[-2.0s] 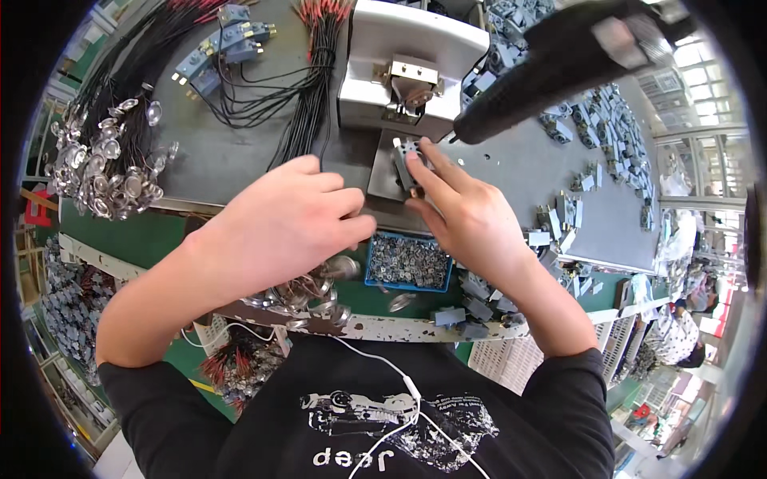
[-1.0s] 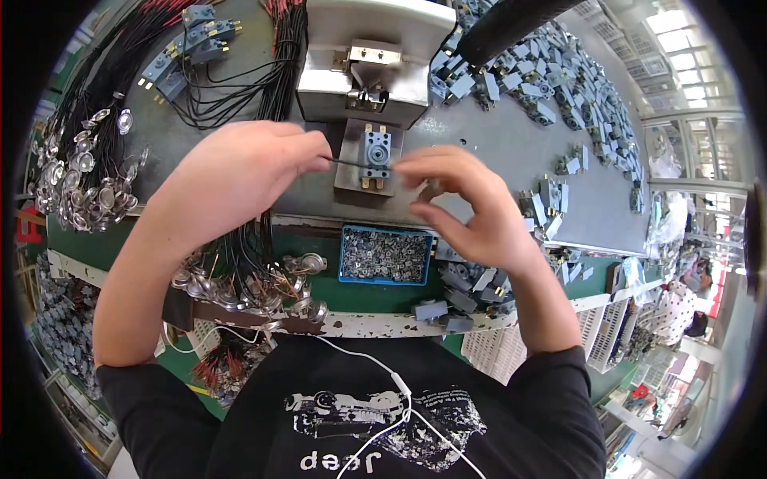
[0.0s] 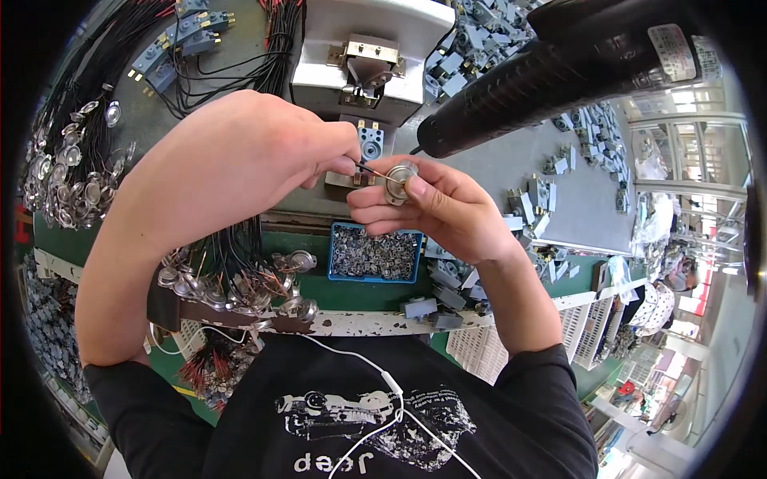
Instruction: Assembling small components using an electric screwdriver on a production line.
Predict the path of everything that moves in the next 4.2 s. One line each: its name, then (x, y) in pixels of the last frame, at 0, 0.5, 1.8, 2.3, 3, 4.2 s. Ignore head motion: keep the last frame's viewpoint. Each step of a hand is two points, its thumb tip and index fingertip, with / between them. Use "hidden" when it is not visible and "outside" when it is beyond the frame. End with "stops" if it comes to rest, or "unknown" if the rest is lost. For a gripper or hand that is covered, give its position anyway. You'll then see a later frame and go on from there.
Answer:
black electric screwdriver: (569, 69) (569, 69) (569, 69) (569, 69) (569, 69) outside
metal disc capsule with black wire: (401, 182) (430, 157) (359, 221) (346, 223) (366, 157) (370, 157)
left hand: (312, 167)/(334, 158) (350, 193)/(365, 184) (329, 249)/(334, 248) (320, 251)/(342, 226) (343, 171)/(352, 149) (358, 177)/(351, 154)
right hand: (407, 175)/(362, 165) (449, 159)/(425, 124) (358, 230)/(351, 221) (360, 181)/(364, 134) (631, 12)/(663, 14) unknown

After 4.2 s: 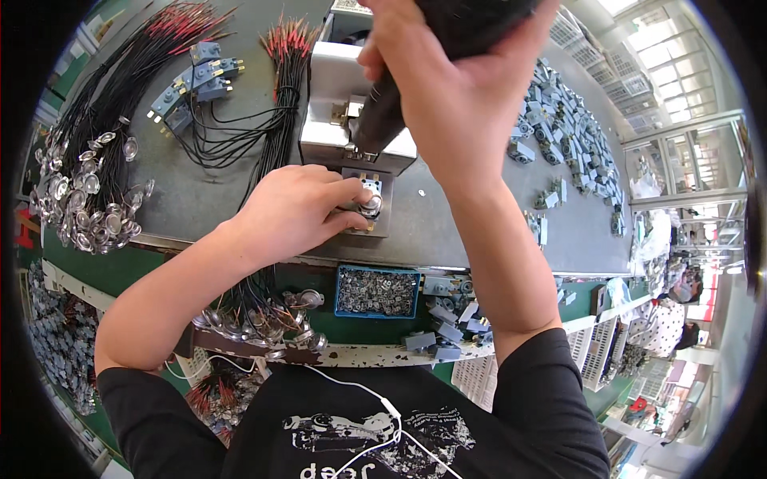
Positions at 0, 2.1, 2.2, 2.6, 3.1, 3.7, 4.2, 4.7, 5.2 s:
black electric screwdriver: (437, 42) (484, 122) (495, 121) (509, 55) (446, 39) (547, 139) (529, 132) (499, 115) (495, 117)
left hand: (360, 223)/(353, 201) (359, 304)/(359, 303) (360, 305)/(360, 304) (370, 311)/(372, 308) (374, 306)/(379, 299) (363, 221)/(357, 209) (364, 218)/(364, 186) (360, 219)/(365, 183) (360, 221)/(360, 188)
right hand: outside (466, 80)/(529, 51) (482, 87)/(547, 59) (436, 8)/outside outside (453, 101)/(500, 60) (446, 116)/(485, 66) (399, 121)/(411, 94) (373, 133)/(383, 106)

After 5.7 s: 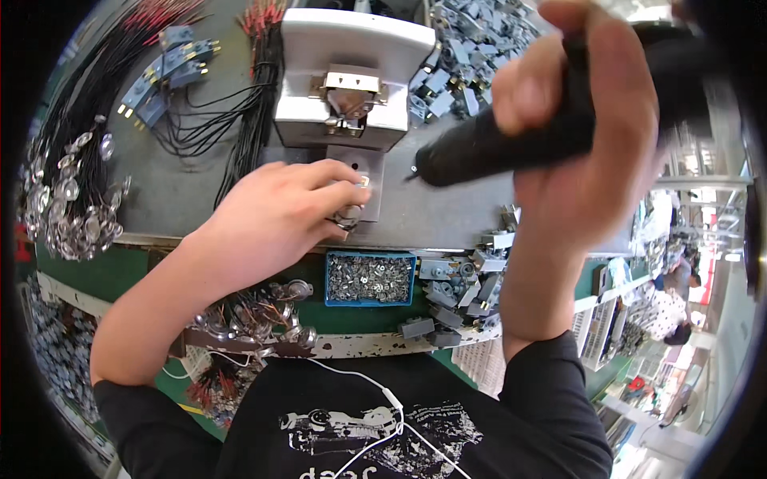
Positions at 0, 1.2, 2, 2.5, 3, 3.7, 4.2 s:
black electric screwdriver: (569, 114) (401, 69) stops
grey-blue thermostat housing: hidden hidden (336, 174) (316, 185) (338, 184) (352, 177) (342, 179)
bundle of black wires with metal discs: (246, 150) (216, 176) (196, 196) (196, 197) (196, 201) (204, 207) (197, 207)
left hand: (333, 232)/(356, 196) (223, 254)/(212, 228) (193, 220)/(196, 153) (191, 217)/(195, 149) (195, 216)/(195, 147) (206, 215)/(207, 147) (197, 230)/(196, 146)
right hand: (567, 25)/(514, 7) (545, 113)/(541, 93) (355, 198)/(347, 157) (334, 211)/(304, 178) (353, 206)/(332, 166) (371, 197)/(350, 157) (240, 256)/(242, 241)

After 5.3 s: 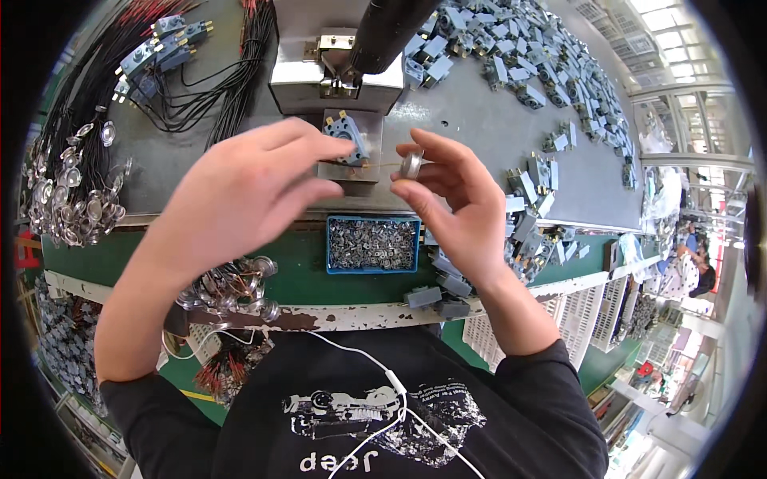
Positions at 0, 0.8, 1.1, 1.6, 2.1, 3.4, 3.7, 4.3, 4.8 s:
black electric screwdriver: (391, 26) (391, 26) (391, 26) (391, 26) (391, 26) outside outside outside outside
metal disc capsule with black wire: (411, 165) (385, 187) (393, 179) (350, 214) (345, 223) (354, 147) stops
left hand: (316, 176)/(329, 153) (310, 185)/(334, 174) (320, 177)/(339, 165) (324, 243)/(340, 235) (315, 252)/(343, 225) (341, 162)/(337, 143) (343, 160)/(337, 144) (337, 165)/(342, 141) (334, 166)/(342, 139)
right hand: (396, 189)/(411, 129) (378, 214)/(360, 161) (385, 204)/(372, 151) (360, 219)/(344, 187) (356, 165)/(352, 127) unknown

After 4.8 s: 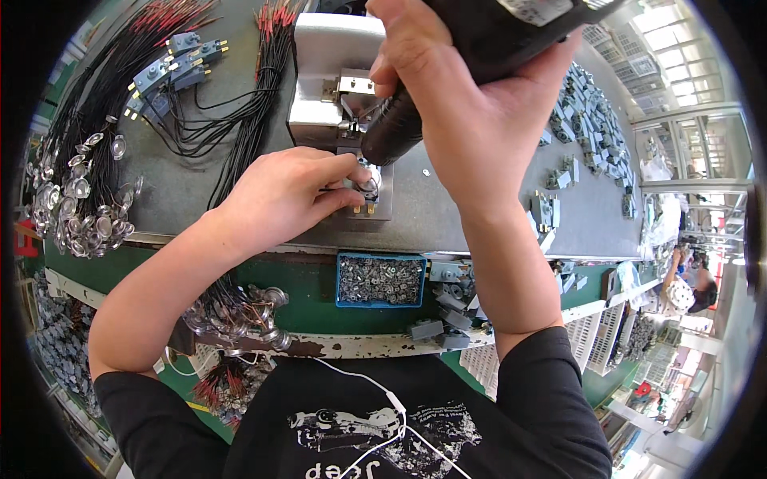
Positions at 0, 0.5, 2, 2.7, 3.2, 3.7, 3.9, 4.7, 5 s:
black electric screwdriver: (467, 50) (485, 52) (450, 2) (489, 53) (471, 55) (474, 53) (485, 53) (433, 4) (443, 17)
left hand: (348, 203)/(356, 176) (353, 201)/(353, 181) (362, 201)/(358, 182) (361, 201)/(361, 180) (359, 202)/(358, 179) (358, 205)/(355, 182) (360, 203)/(359, 181) (366, 300)/(369, 295) (375, 280)/(381, 274)
right hand: (366, 25)/outside (374, 27)/outside outside outside (381, 41)/(457, 4) (349, 66)/(386, 2) (333, 68)/outside outside outside

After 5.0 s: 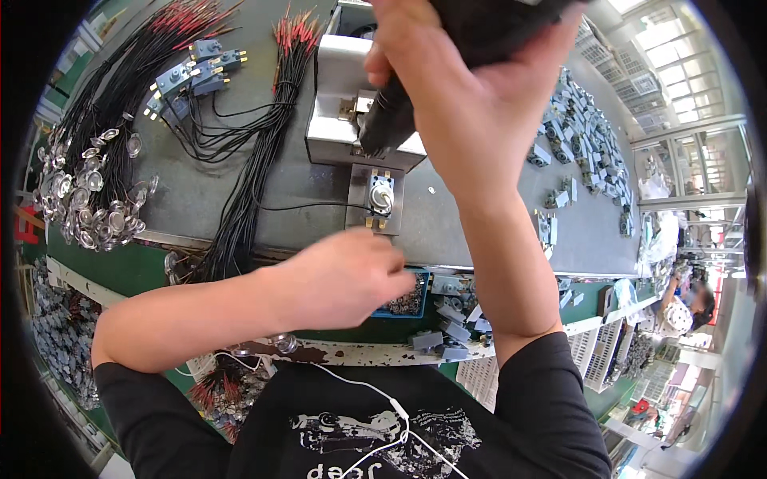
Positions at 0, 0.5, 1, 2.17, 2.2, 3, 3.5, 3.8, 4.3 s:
black electric screwdriver: (449, 42) (568, 147) (546, 142) (516, 112) (516, 110) (569, 84) stops
grey-blue thermostat housing: hidden hidden hidden hidden hidden (528, 228) (388, 186) (379, 195) (379, 193)
bundle of black wires with metal discs: (248, 186) (248, 186) (248, 186) (248, 186) (248, 186) (248, 186) (248, 186) (236, 211) (238, 215)
left hand: (379, 289)/(385, 283) (368, 217)/(364, 209) (368, 218)/(364, 195) (372, 217)/(370, 185) (370, 219)/(369, 186) (172, 31)/(160, 27) (237, 274)/(240, 269) (228, 289)/(235, 288) (210, 270)/(221, 258)
right hand: (351, 3)/outside (478, 104)/(542, 62) (494, 103)/(567, 47) (371, 143)/(383, 87) (377, 146)/(388, 87) (519, 226)/(531, 210) (408, 215)/(383, 189) (390, 231)/(368, 204) (264, 267)/(267, 255)

